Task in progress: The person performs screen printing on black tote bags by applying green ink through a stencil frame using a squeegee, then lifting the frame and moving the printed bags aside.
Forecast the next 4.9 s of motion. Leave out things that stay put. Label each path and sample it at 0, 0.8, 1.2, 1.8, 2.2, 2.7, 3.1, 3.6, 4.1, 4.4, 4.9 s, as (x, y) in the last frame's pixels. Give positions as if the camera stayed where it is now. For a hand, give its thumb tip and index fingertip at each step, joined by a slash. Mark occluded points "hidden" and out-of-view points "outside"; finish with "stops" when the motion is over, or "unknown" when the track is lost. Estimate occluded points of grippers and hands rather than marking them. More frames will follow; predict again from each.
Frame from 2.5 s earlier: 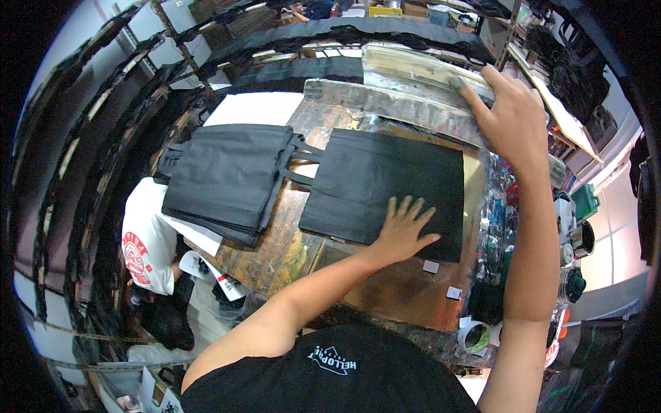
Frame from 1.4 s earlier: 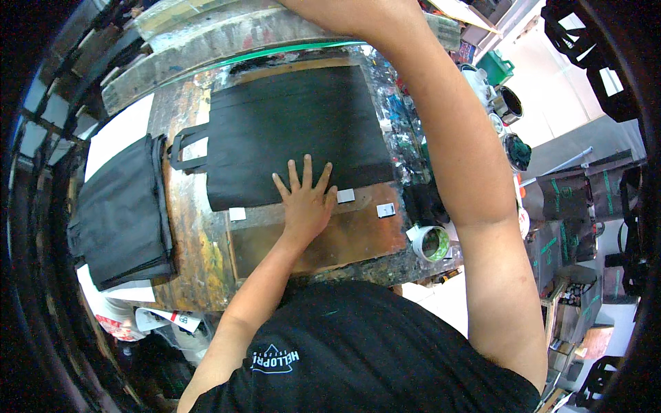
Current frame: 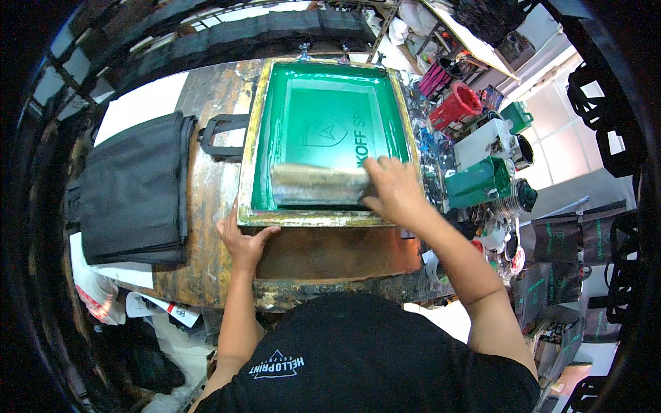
screen printing frame with green mesh: (328, 139) (329, 154) (329, 149) (334, 143) (334, 143) (334, 143) (334, 143) (334, 143) (332, 146) (339, 135) (334, 73)
wooden squeegee: (330, 184) (320, 79) (323, 62) (324, 68) (325, 83) (329, 147) (333, 181) (331, 208) (335, 210) (339, 191) (355, 35)
left hand: (276, 230)/(237, 200) (275, 245)/(232, 215) (272, 236)/(232, 205) (318, 72)/(297, 59) (318, 86)/(295, 79) (321, 153)/(292, 145) (324, 188)/(294, 179) (315, 228)/(292, 191) (261, 239)/(233, 213) (261, 217)/(226, 197) (245, 146)/(197, 123)
right hand: (371, 200)/(369, 169) (342, 91)/(339, 65) (342, 73)/(340, 50) (345, 70)/(341, 62) (348, 85)/(343, 76) (358, 150)/(352, 140) (363, 190)/(358, 176) (358, 216)/(354, 201) (351, 228)/(356, 203) (346, 215)/(369, 181) (369, 22)/(408, 44)

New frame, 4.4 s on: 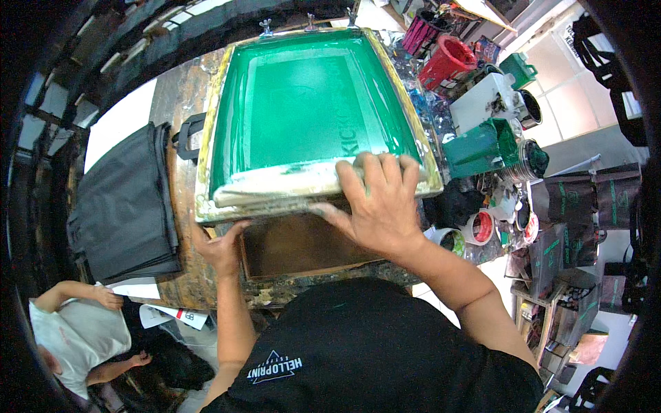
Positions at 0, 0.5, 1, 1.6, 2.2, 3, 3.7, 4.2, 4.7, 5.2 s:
screen printing frame with green mesh: (308, 116) (286, 49) (283, 19) (281, 19) (296, 21) (285, 23) (300, 14) (309, 17) (318, 14) (286, 16)
wooden squeegee: (310, 183) (263, 5) outside outside outside outside outside outside outside outside
black tote bag: (191, 137) (191, 137) (308, 120) (235, 147) (149, 235) (154, 400) (154, 400) hidden hidden hidden
black tote bag: (124, 201) (124, 201) (124, 201) (124, 201) (124, 201) (124, 201) (116, 226) (204, 172) (274, 138) (292, 129)
left hand: (242, 216)/(204, 203) (205, 152)/(154, 141) (242, 189)/(216, 168) (128, 196)/(116, 182) (157, 227)/(148, 228) (177, 190)/(150, 197) (155, 180)/(154, 178) (291, 130)/(290, 122) (392, 140)/(369, 115) (330, 174)/(313, 143)
right hand: (322, 207)/(343, 166) outside outside outside outside outside outside outside outside outside

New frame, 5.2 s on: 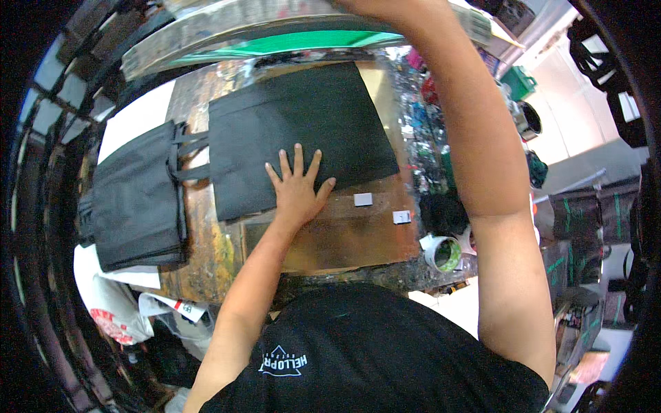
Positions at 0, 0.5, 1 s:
screen printing frame with green mesh: (294, 31) (307, 33) (308, 41)
black tote bag: (297, 136) (319, 137) (324, 135)
left hand: (332, 181)/(318, 151) (341, 187)/(333, 156) (294, 150)/(265, 124)

